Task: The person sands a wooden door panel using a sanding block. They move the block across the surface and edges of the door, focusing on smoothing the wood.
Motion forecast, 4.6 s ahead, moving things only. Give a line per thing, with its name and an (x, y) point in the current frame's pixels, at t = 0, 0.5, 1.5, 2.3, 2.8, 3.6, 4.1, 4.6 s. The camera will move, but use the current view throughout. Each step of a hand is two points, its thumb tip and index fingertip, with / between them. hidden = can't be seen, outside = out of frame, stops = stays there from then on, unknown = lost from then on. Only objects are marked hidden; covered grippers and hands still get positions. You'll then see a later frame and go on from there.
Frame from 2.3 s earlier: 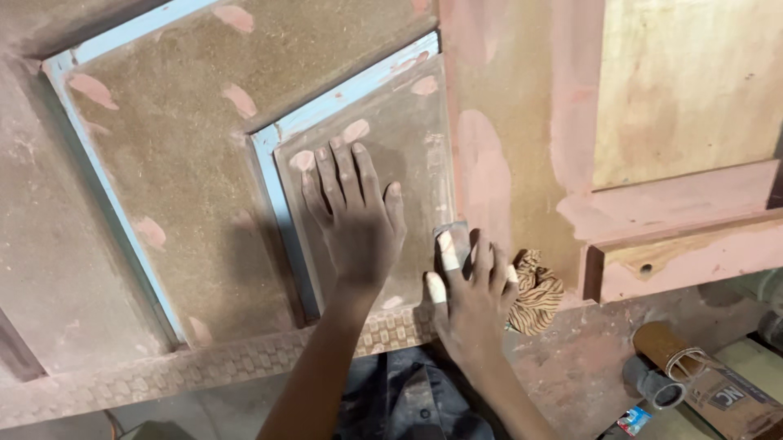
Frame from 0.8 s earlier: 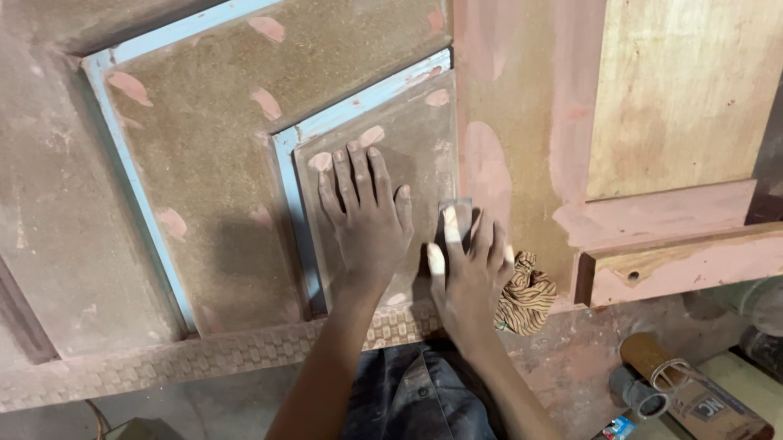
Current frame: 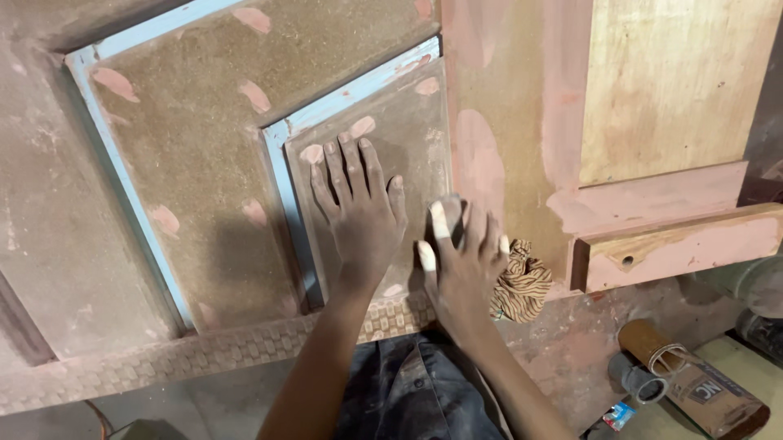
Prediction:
small grey sandpaper block: (447, 214) (435, 106) (408, 113) (403, 103) (414, 63) (388, 95) (414, 78) (430, 57)
left hand: (397, 180)/(363, 142) (397, 182)/(365, 145) (423, 138)/(402, 79) (425, 139)/(412, 79) (418, 126)/(413, 64) (431, 112)/(437, 38) (416, 134)/(418, 74) (428, 137)/(427, 73)
right hand: (422, 248)/(436, 209) (419, 143)/(427, 100) (532, 67)/(564, 36) (494, 86)/(532, 56) (490, 95)/(527, 63) (489, 85)/(529, 56) (495, 94)/(531, 66) (491, 95)/(528, 68)

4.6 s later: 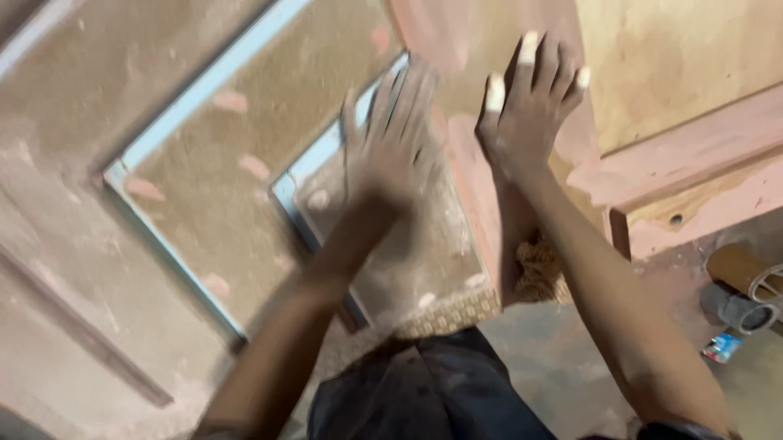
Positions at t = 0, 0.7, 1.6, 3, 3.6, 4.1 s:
small grey sandpaper block: (414, 83) hidden (412, 100) (385, 160) (388, 101) hidden
right hand: (491, 86)/(526, 44) (492, 90)/(530, 46) (490, 92)/(528, 46) (496, 78)/(532, 33) (491, 73)/(528, 27) (497, 75)/(542, 34)

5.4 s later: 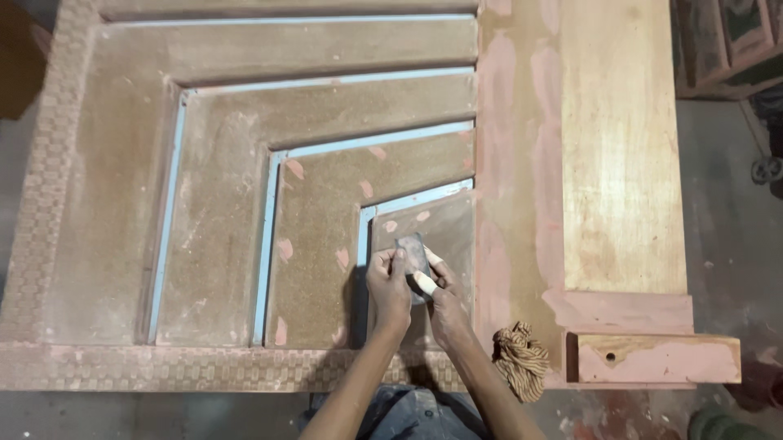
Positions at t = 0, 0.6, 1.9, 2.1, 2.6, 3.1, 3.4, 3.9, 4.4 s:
small grey sandpaper block: (412, 259) (425, 235) (432, 243) (449, 242) (467, 225) (437, 247) (433, 244) (456, 234) (409, 238)
left hand: (400, 252)/(403, 256) (387, 242)/(369, 217) (395, 247)/(376, 214) (393, 251)/(375, 217) (396, 249)/(378, 216) (397, 249)/(380, 216) (398, 248)/(379, 214) (392, 240)/(378, 214) (384, 239)/(378, 216)
right hand: (419, 276)/(418, 250) (434, 267)/(430, 245) (450, 279)/(434, 253) (454, 263)/(451, 255) (475, 260)/(468, 240) (454, 270)/(444, 253) (444, 272)/(435, 254) (458, 263)/(460, 252) (422, 284)/(412, 254)

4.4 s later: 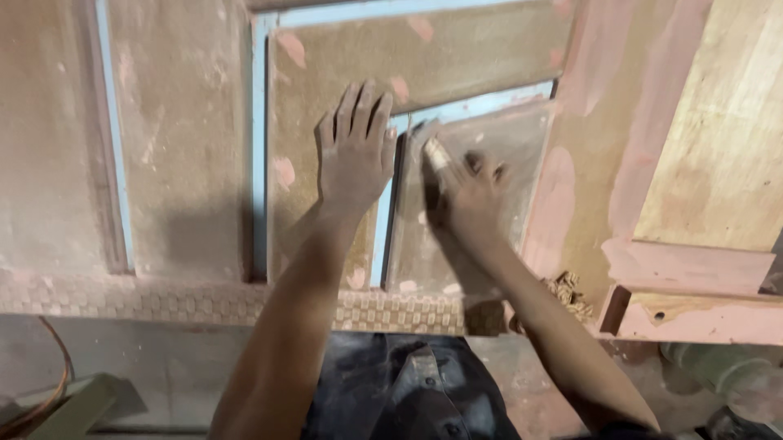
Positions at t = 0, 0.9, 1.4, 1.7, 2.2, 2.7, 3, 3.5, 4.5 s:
small grey sandpaper block: (429, 138) (451, 129) (437, 132) (448, 125) (443, 130) (446, 133) (455, 123) (425, 134) (452, 127)
right hand: (438, 205)/(430, 164) (445, 185)/(440, 149) (445, 180)/(434, 156) (441, 185)/(431, 159) (444, 181)/(435, 158) (449, 185)/(441, 155) (455, 183)/(445, 148) (420, 187)/(421, 161) (445, 189)/(445, 151)

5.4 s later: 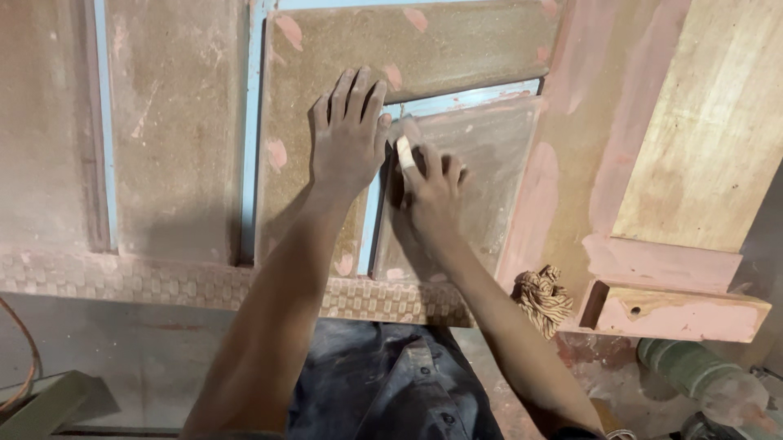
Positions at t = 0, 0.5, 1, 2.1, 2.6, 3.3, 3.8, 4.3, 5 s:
small grey sandpaper block: (405, 133) (438, 166) (378, 236) (378, 193) (409, 173) (415, 237) (428, 210) (420, 232) (425, 206)
left hand: (386, 119)/(379, 84) (379, 149)/(366, 110) (368, 258)/(357, 233) (345, 255)/(316, 222) (353, 251)/(325, 218) (418, 261)/(408, 222) (435, 243)/(420, 203) (428, 257)/(417, 214) (436, 246)/(422, 198)
right hand: (420, 174)/(409, 151) (439, 210)/(433, 181) (384, 272)/(370, 249) (395, 224)/(364, 194) (418, 218)/(404, 196) (508, 212)/(530, 186) (510, 209)/(525, 184) stops

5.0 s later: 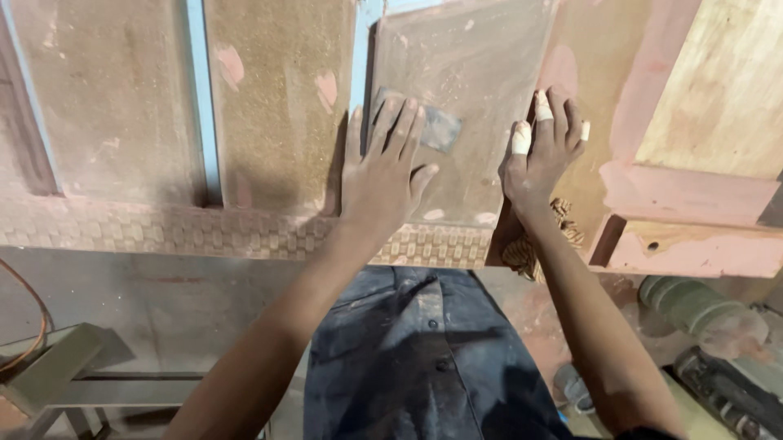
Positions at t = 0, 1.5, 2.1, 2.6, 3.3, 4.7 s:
small grey sandpaper block: (418, 121) (432, 129) (420, 135) (412, 149) (412, 156) (416, 124)
left hand: (431, 170)/(415, 113) (439, 171)/(430, 118) (418, 163)/(419, 117) (415, 176)/(407, 130) (423, 194)/(408, 144) (429, 156)/(410, 107)

